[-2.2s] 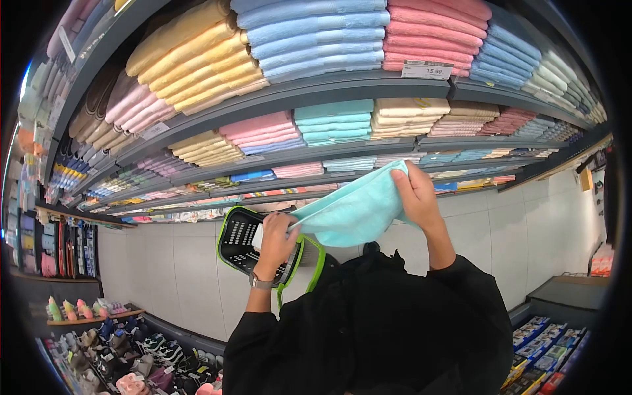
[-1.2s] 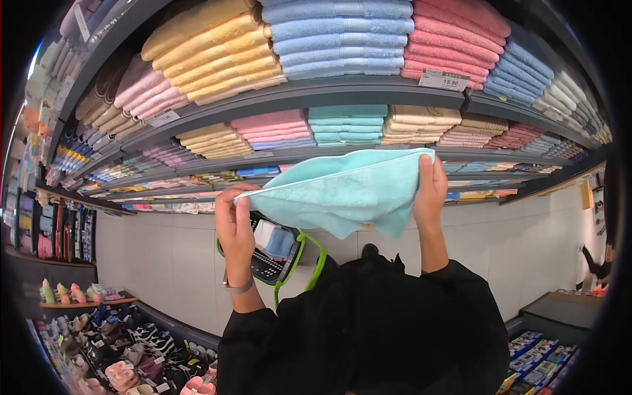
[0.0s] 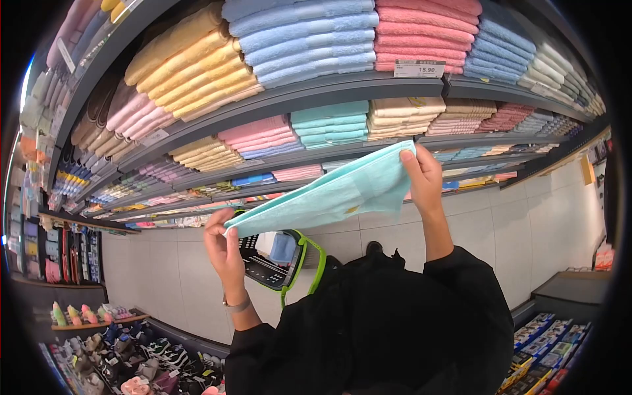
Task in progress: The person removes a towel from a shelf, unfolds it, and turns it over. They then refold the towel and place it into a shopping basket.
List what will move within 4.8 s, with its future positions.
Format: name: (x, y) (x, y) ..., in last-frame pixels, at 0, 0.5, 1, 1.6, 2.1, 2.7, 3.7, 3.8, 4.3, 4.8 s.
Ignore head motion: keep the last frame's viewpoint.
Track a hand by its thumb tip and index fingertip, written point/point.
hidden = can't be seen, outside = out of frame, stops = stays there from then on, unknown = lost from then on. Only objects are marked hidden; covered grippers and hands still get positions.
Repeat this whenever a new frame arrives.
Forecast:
turquoise towel: (329, 196) (337, 208) (327, 205) (332, 212) (345, 224) (349, 213) (317, 232) (309, 241) (310, 246) (310, 250)
left hand: (233, 228)/(228, 230) (242, 235)/(234, 238) (233, 237)/(226, 236) (263, 242)/(263, 236) (326, 236)/(319, 212) (295, 234)/(295, 229) (256, 238)/(260, 229) (254, 229)/(260, 220) (297, 231)/(312, 223) (301, 230)/(315, 227)
right hand: (405, 154)/(395, 151) (410, 153)/(400, 150) (394, 163)/(385, 161) (376, 179)/(369, 180) (339, 208)/(335, 206) (381, 175)/(375, 175) (368, 227)/(359, 221) (353, 257)/(342, 247) (328, 240)/(323, 231) (324, 255)/(328, 246)

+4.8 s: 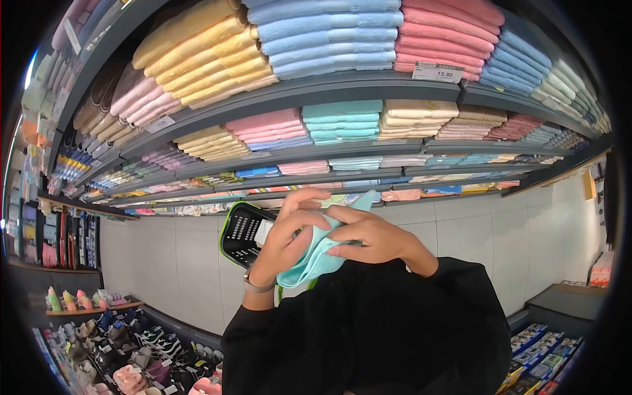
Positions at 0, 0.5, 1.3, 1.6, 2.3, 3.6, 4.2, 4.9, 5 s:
turquoise towel: (319, 249) (337, 223) (311, 218) (310, 218) (321, 213) (323, 237) (316, 227) (325, 222) (323, 220)
left hand: (311, 228)/(326, 226) (319, 257)/(312, 236) (280, 232)/(269, 231) (277, 232)/(266, 228) (312, 218)/(305, 195) (277, 207)/(282, 212) (282, 221)/(286, 207) (291, 220)/(288, 205) (291, 219)/(287, 204)
right hand: (334, 255)/(337, 246) (356, 223)/(353, 217) (349, 206)/(352, 199) (350, 203)/(346, 197) (330, 205)/(326, 192) (343, 229)/(331, 223) (340, 208)/(329, 206) (347, 202)/(337, 202) (344, 205)/(335, 203)

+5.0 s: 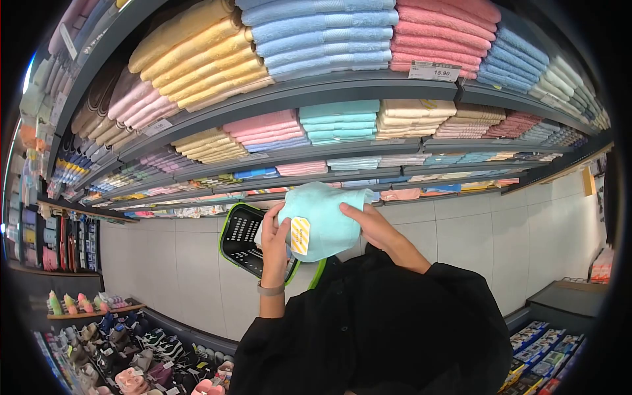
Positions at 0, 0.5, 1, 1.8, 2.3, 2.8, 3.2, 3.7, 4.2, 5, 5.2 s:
turquoise towel: (321, 221) (317, 222) (327, 211) (332, 218) (319, 218) (332, 238) (314, 233) (316, 224) (342, 197) (335, 218) (331, 219)
left hand: (289, 220)/(285, 205) (289, 217)/(283, 201) (332, 231)/(319, 202) (309, 217)/(309, 201) (253, 218)/(258, 214) (282, 235)/(288, 235) (273, 216)/(274, 215) (328, 239)/(332, 223) (316, 247)/(319, 230) (307, 223)/(301, 201) (289, 223)/(290, 210)
right hand: (342, 206)/(333, 204) (339, 211)/(327, 211) (329, 218)/(328, 237) (326, 217)/(332, 229) (374, 204)/(365, 203) (367, 213)/(359, 213) (343, 220)/(338, 224) (335, 212)/(322, 216) (370, 183)/(355, 180) (369, 190)/(349, 190) (368, 190)/(351, 188)

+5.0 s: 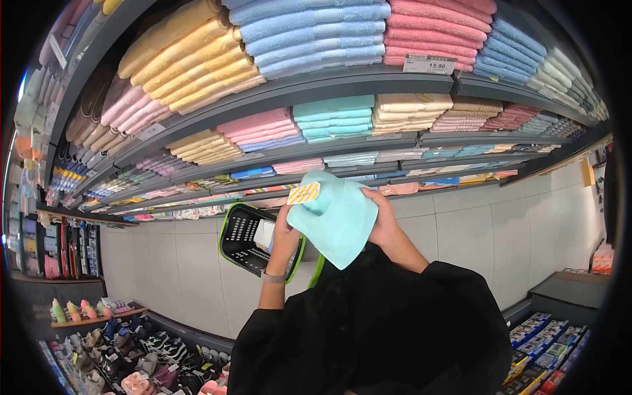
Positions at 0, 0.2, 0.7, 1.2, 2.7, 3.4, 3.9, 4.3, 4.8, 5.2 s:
turquoise towel: (333, 216) (328, 218) (328, 201) (312, 228) (319, 212) (305, 234) (315, 244) (305, 240) (280, 257) (275, 228)
left hand: (305, 222)/(298, 200) (286, 223)/(286, 210) (281, 231)/(285, 222) (272, 214)/(287, 212) (308, 233)/(293, 208) (285, 224)/(279, 215) (296, 226)/(293, 212) (295, 237)/(284, 213) (273, 252)/(267, 240) (246, 244)/(265, 238)
right hand: (366, 187)/(345, 187) (365, 187)/(348, 186) (362, 186)/(353, 178) (326, 249)/(320, 235) (331, 217)/(332, 213) (331, 246)/(333, 236) (325, 243)/(322, 234) (299, 227)/(300, 227) (269, 238)/(272, 241) (292, 221)/(287, 216)

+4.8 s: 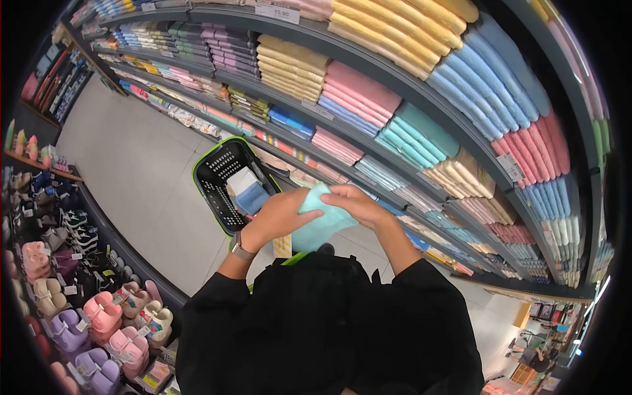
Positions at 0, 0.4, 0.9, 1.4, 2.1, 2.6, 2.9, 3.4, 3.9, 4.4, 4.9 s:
turquoise towel: (318, 221) (320, 191) (355, 184) (356, 177) (324, 192) (309, 196) (332, 226) (243, 210) (237, 217) (228, 193) (237, 198)
left hand: (317, 213)/(313, 197) (273, 186)/(290, 191) (346, 224)/(342, 202) (337, 181)/(337, 162) (314, 156)/(327, 159) (297, 177)/(297, 177) (313, 228)/(314, 216) (227, 206)/(223, 202) (218, 204)/(211, 202) (234, 194)/(225, 190) (255, 255)/(254, 261)
right hand: (323, 197)/(316, 202) (353, 196)/(345, 188) (400, 199)/(400, 179) (401, 195)/(399, 179) (378, 181)/(367, 187) (362, 192)/(362, 186) (362, 211)/(366, 196) (323, 225)/(323, 221) (303, 233)/(313, 222) (304, 236)/(313, 226) (307, 231)/(313, 219)

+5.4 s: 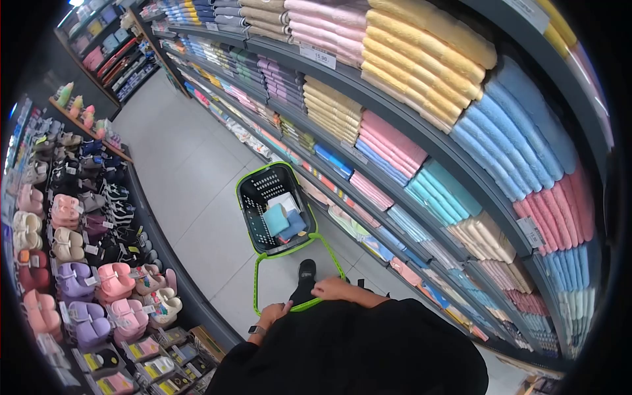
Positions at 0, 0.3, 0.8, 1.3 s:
black and green shopping basket: (275, 209) (288, 220) (278, 213) (236, 192)
left hand: (292, 302)/(285, 313) (313, 315)/(302, 321) (304, 309)/(293, 310) (258, 288)/(250, 291)
right hand: (315, 294)/(320, 292) (329, 310)/(331, 305) (335, 295)/(336, 292) (291, 277)/(293, 275)

